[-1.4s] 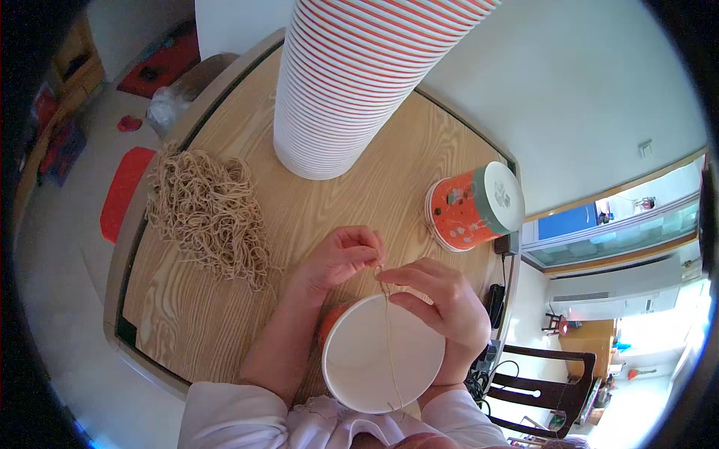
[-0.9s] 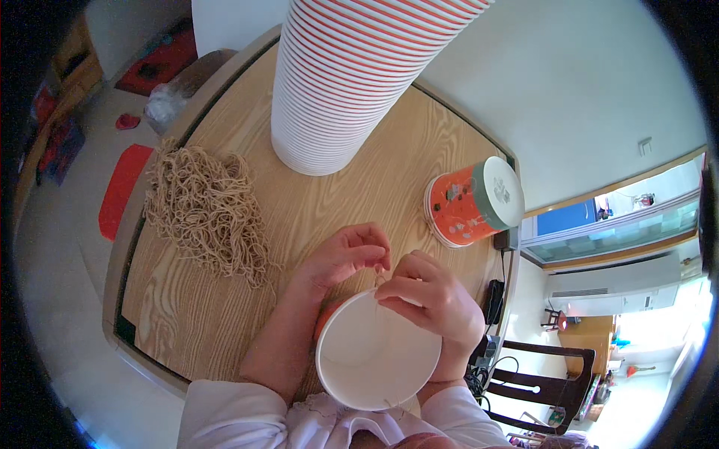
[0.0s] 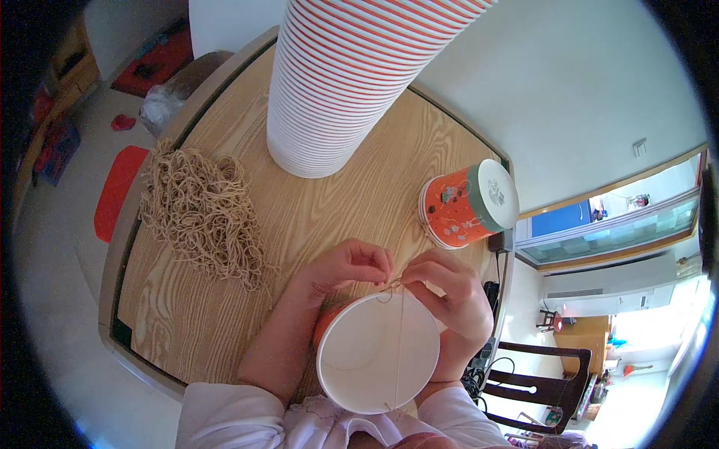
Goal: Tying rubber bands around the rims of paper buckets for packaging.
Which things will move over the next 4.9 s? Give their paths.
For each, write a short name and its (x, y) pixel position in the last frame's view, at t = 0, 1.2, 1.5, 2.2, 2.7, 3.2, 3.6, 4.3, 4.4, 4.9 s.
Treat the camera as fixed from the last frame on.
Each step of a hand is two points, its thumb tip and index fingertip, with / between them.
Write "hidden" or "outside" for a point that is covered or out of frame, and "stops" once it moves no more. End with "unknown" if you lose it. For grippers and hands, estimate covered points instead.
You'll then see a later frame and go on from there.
tan elastic string: (401, 330) (380, 333) (380, 333) (377, 333) (391, 332) (391, 329) (390, 328) (394, 336) stops
right hand: (406, 287)/(408, 280) (402, 280)/(405, 269) (399, 277)/(402, 269) (402, 291)/(403, 278) (399, 274)/(402, 264) (403, 257)/(406, 250) (409, 254)/(412, 247) (392, 296)/(404, 282) (393, 292)/(402, 281) (398, 319)/(405, 304)

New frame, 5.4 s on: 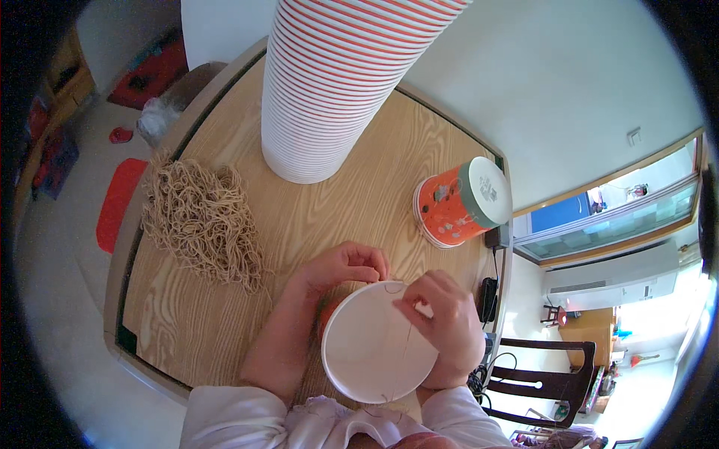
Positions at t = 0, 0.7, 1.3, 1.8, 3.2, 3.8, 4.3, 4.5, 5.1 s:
orange paper bucket with white inside: (379, 341) (377, 343) (378, 341) (377, 340) (379, 343) (377, 352) (369, 350) (344, 318) (419, 229)
tan elastic string: (408, 331) (404, 326) (403, 325) (409, 323) (405, 326) (423, 330) (409, 350) (408, 328) (433, 272)
left hand: (375, 281)/(377, 281) (385, 280)/(388, 281) (384, 275)/(386, 269) (380, 273)/(381, 269) (384, 273)/(388, 270) (369, 293)/(364, 291) (331, 330)/(318, 317) (283, 294)/(277, 293) (362, 315)/(352, 246)
right hand: (401, 304)/(410, 296) (397, 269)/(398, 260) (402, 272)/(403, 263) (405, 268)/(407, 261) (400, 271)/(398, 258) (425, 274)/(425, 266) (415, 290)/(411, 277) (406, 291)/(396, 275) (458, 272)/(469, 222)

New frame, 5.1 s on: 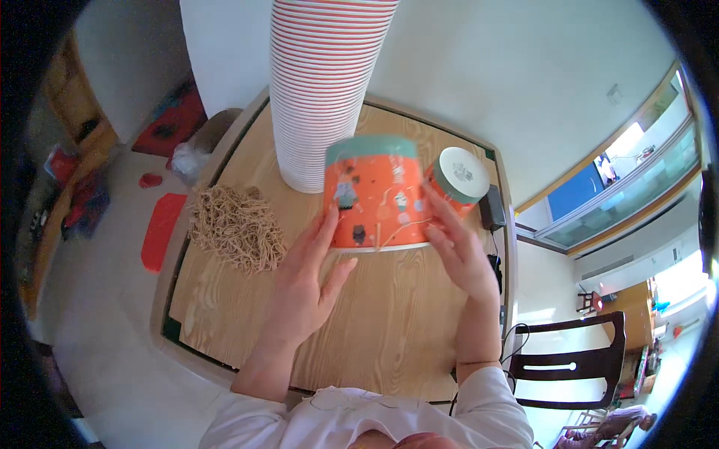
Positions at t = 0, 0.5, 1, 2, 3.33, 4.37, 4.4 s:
orange paper bucket with white inside: (376, 194) (485, 140) (457, 179) (451, 185) stops
orange paper bucket with white inside: hidden hidden hidden hidden outside (384, 229) (370, 228)
left hand: (347, 263)/(333, 211) (454, 137)/(452, 120) (412, 179)/(411, 170) (411, 223)/(418, 208) (346, 34)/(347, 7) (311, 181)/(303, 141) (307, 186)/(301, 151)
right hand: (424, 230)/(427, 191) (487, 188)/(512, 165) (483, 219)/(485, 199) (461, 184)/(468, 182) outside (448, 167)/(433, 135) (432, 176)/(418, 149)

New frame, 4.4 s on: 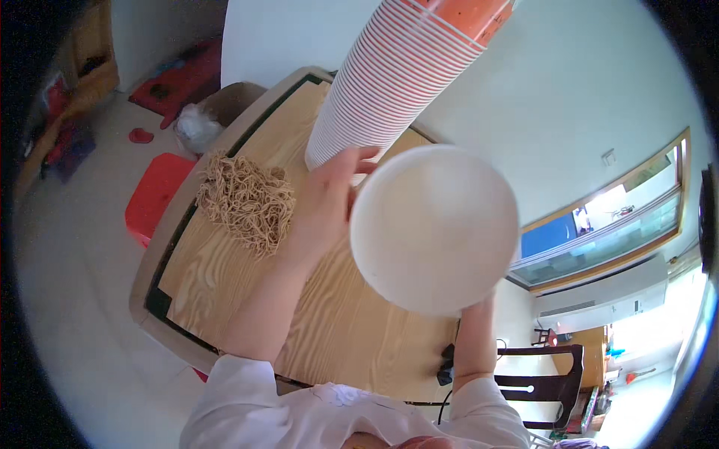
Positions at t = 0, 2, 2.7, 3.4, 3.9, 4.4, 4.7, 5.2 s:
orange paper bucket with white inside: (434, 229) (385, 284) (385, 284) (385, 284) (391, 290) (382, 291) (382, 291) (399, 287)
tan elastic string: hidden (306, 99) (408, 235) (417, 234) hidden hidden hidden (412, 250)
left hand: (374, 182)/(373, 148) outside (407, 233)/(403, 226) (410, 236)/(409, 230) (401, 264)/(401, 260) (397, 266)/(396, 259) (396, 266)/(400, 260) (404, 254)/(405, 250)
right hand: (472, 197)/(460, 173) (413, 257)/(407, 239) (416, 239)/(424, 218) (419, 235)/(421, 234) (420, 256)/(419, 252) (412, 269)/(408, 263) (412, 269)/(407, 263) (422, 258)/(422, 242)

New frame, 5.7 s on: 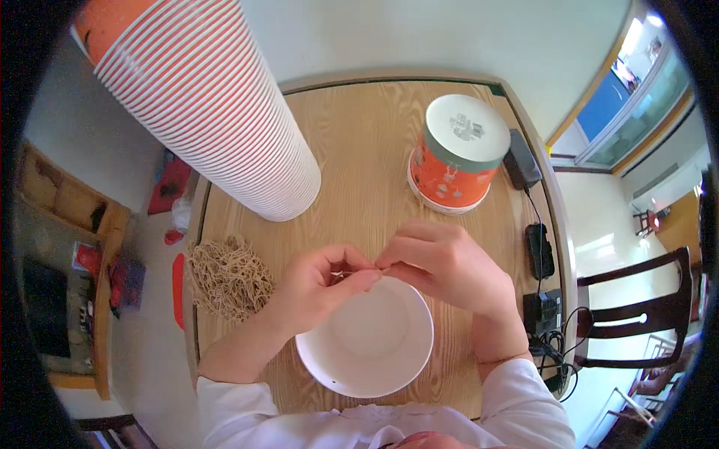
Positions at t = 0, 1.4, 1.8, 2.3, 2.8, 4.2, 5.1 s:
tan elastic string: (380, 269) (367, 267) (370, 283) (365, 286) (384, 277) (390, 263) (385, 269)
left hand: (372, 275)/(373, 272) (303, 391)/(304, 390) (304, 410)/(305, 408) (314, 342)/(298, 312) (376, 286)/(370, 282) (383, 286)/(378, 284) (377, 279)/(370, 274)
right hand: (391, 276)/(388, 262) (409, 270)/(403, 264) (402, 297)/(400, 293) (419, 282)/(420, 273) (397, 280)/(401, 269) (408, 270)/(405, 262) (403, 265)/(398, 260)

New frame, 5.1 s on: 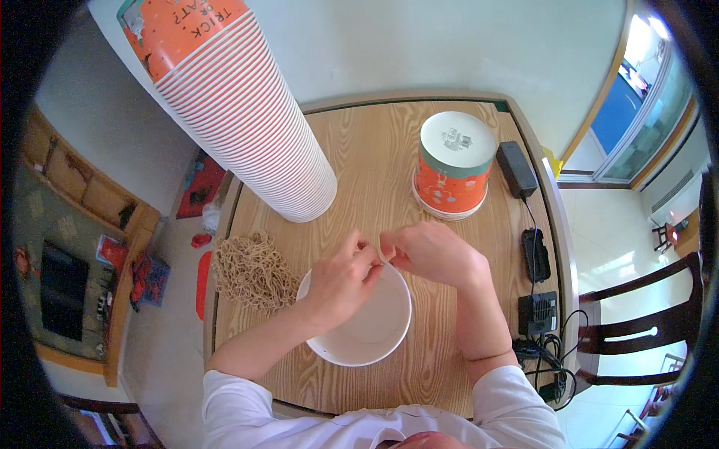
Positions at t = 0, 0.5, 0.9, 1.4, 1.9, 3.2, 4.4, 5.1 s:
orange paper bucket with white inside: (357, 313) (352, 313) (346, 315) (408, 328) (393, 339) (395, 338) (382, 332) (393, 336)
tan elastic string: (383, 262) (380, 254) (370, 269) (358, 288) (383, 277) (395, 278) (372, 270) (379, 276)
left hand: (375, 270)/(370, 265) (369, 269)/(365, 261) (361, 272)/(355, 265) (365, 265)/(362, 270) (383, 265)/(389, 264) (383, 287)/(397, 277) (371, 268)/(376, 264) (376, 276)/(374, 271)
right hand: (399, 259)/(395, 255) (389, 258)/(384, 253) (375, 261)/(372, 256) (388, 258)/(389, 252) (384, 269)/(382, 256) (387, 259)/(389, 253) (383, 267)/(383, 259) (378, 263)/(369, 251)

